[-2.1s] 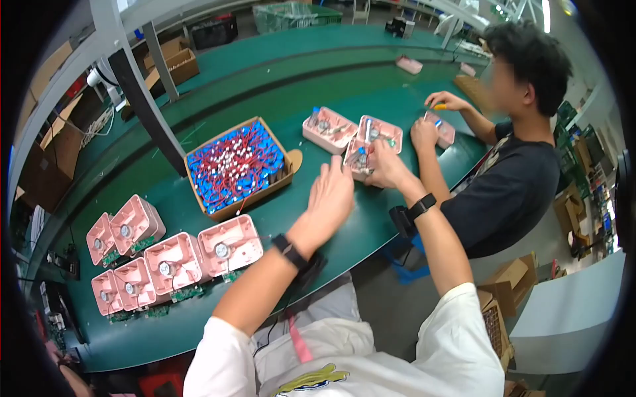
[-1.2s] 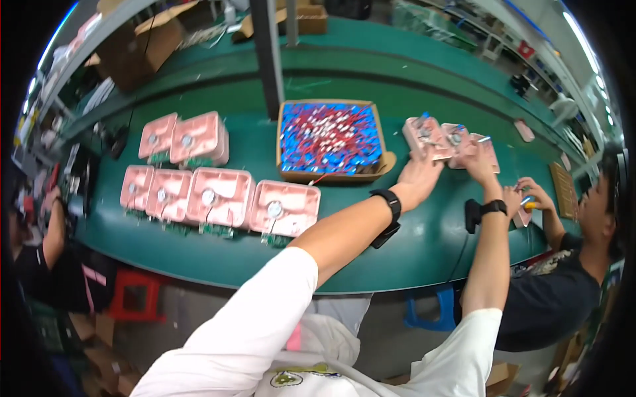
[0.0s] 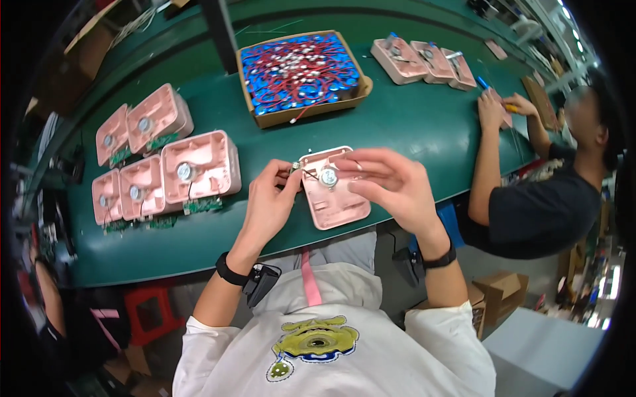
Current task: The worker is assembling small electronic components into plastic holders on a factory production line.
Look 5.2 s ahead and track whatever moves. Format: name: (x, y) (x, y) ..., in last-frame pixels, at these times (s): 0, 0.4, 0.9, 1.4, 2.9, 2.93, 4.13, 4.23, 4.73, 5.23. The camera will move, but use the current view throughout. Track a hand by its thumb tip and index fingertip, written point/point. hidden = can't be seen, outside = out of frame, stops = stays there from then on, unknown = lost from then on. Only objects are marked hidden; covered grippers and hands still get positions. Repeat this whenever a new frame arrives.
green circuit board: (295, 169) (306, 157) (309, 158) (313, 165) stops
left hand: (301, 173)/(295, 174) (310, 161)/(304, 161) (313, 162)/(310, 162) (318, 171)/(315, 160) (319, 171)/(321, 158) (319, 172)/(321, 159) (319, 173)/(323, 162) (320, 175)/(323, 163) (321, 174)/(323, 163) (317, 178)/(317, 168)
right hand: (358, 171)/(352, 158) (369, 150)/(357, 146) (363, 149)/(355, 148) (332, 164)/(338, 164) (360, 92)/(363, 84) (357, 91)/(359, 83) (349, 79)/(350, 76) (346, 80)/(347, 77) (356, 61)/(356, 60) (392, 75)/(385, 71)

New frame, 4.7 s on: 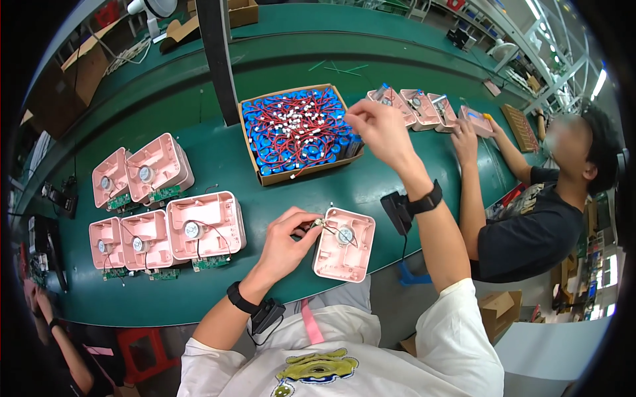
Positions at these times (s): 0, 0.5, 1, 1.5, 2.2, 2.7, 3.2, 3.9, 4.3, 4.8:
pink housing with speaker: (344, 245) (344, 245) (344, 245) (344, 245) (344, 245) (344, 245) (354, 231) (362, 229) (427, 170) (429, 169)
green circuit board: (314, 225) (312, 224) (314, 231) (320, 230) (329, 229) (328, 232) (315, 229) hidden hidden hidden
blue battery with red lead: hidden (392, 194) (347, 224) hidden hidden hidden hidden (357, 219) (431, 155) (431, 153)
left hand: (319, 229)/(320, 218) (315, 232)/(314, 222) (320, 238)/(317, 228) (325, 235)/(321, 225) (332, 235)/(330, 227) (329, 236)/(330, 228) (326, 235)/(326, 228) (347, 261)/(348, 247) (254, 278)/(252, 266) (204, 266)/(190, 261)
right hand: (349, 117)/(349, 116) (392, 146)/(384, 140) (358, 201)/(356, 199) (345, 237)/(344, 236) (344, 237)/(345, 232) (341, 237)/(343, 234) (336, 248)/(351, 222) (351, 248)/(374, 210) (415, 178)/(440, 150) (269, 243)/(239, 237)

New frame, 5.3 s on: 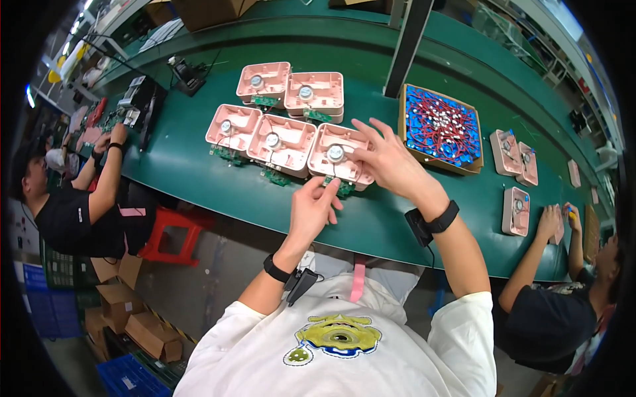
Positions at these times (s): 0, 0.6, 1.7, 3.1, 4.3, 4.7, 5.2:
pink housing with speaker: (342, 154) (420, 214) (423, 227) stops
green circuit board: (338, 187) (395, 223) (396, 208) (404, 221) (396, 218) stops
blue battery with red lead: hidden hidden hidden hidden hidden (482, 180) (462, 210)
left hand: (339, 182)/(337, 187) (398, 223)/(395, 216) (391, 214)/(392, 204) (398, 224)/(401, 217) (394, 222)/(394, 215) stops
right hand: (364, 168)/(353, 154) (424, 226)/(421, 218) (444, 210)/(435, 207) (411, 226)/(412, 227) (448, 155)/(451, 151) (499, 154)/(497, 148) (481, 191)/(477, 186)

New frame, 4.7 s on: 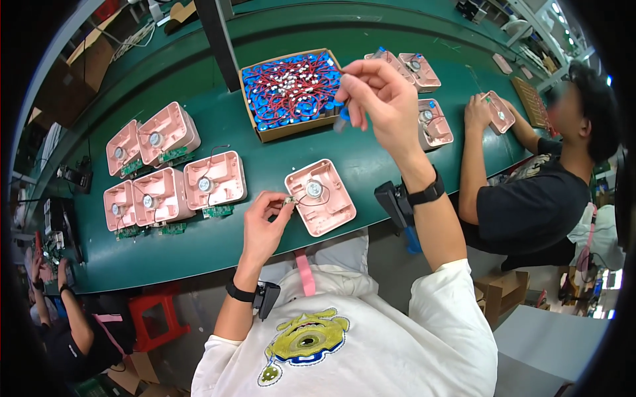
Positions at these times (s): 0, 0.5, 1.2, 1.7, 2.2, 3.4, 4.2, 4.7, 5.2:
pink housing with speaker: (320, 198) (320, 198) (320, 198) (320, 198) (320, 198) (311, 193) (320, 172) (384, 135) (407, 119)
blue battery with red lead: (342, 119) (332, 166) (314, 214) (314, 209) (315, 205) (299, 202) (320, 184) (380, 140) (388, 134)
left hand: (291, 206)/(288, 198) (293, 204)/(290, 197) (296, 201)/(291, 198) (298, 204)/(293, 199) (292, 202)/(292, 194) (324, 232)/(314, 219) (329, 225)/(329, 212) (219, 218)/(220, 209) (221, 212)/(213, 199)
right hand: (347, 80)/(343, 75) (343, 132)/(338, 129) (309, 193)/(313, 191) (304, 199)/(309, 199) (328, 213)/(325, 181) (313, 213)/(294, 190) (321, 195)/(327, 164) (376, 152)/(392, 117) (395, 123)/(413, 105)

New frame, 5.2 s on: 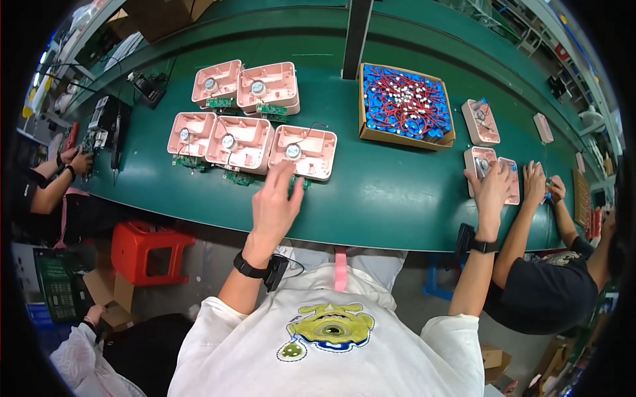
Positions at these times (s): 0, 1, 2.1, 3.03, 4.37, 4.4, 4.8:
pink housing with speaker: (303, 153) (371, 199) stops
green circuit board: (296, 184) (334, 182) (348, 177) (350, 181) (350, 186) (350, 185) (347, 181)
blue battery with red lead: (462, 177) (479, 170) stops
left hand: (295, 183)/(294, 168) (334, 191)/(336, 178) (347, 184)/(348, 174) (348, 186)/(348, 178) (349, 192)/(347, 182) (349, 192)/(348, 182) (345, 185)/(343, 178)
right hand: (471, 170)/(490, 160) (393, 170)/(386, 162) (367, 183)/(367, 180) (362, 185)/(365, 181) (363, 186)/(363, 187) (363, 186)/(363, 187) (376, 175)/(375, 170)

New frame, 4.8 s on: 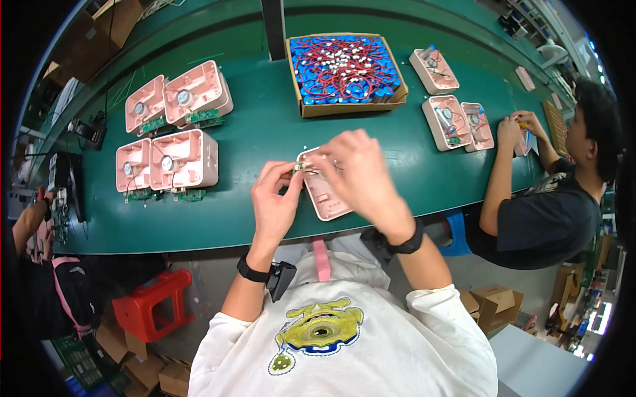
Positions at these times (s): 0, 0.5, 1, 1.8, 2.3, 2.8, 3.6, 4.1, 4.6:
blue battery with red lead: hidden hidden hidden (399, 74) (383, 71) (373, 119) hidden hidden hidden
blue battery with red lead: hidden hidden hidden (383, 100) (374, 130) stops
right hand: (329, 154)/(327, 148) (378, 89)/(374, 81) (389, 75)/(390, 72) (399, 43)/(390, 40) (386, 31)/(379, 30) (384, 67)/(374, 62) (319, 163)/(321, 158) (325, 164)/(325, 163) (321, 165)/(323, 164)

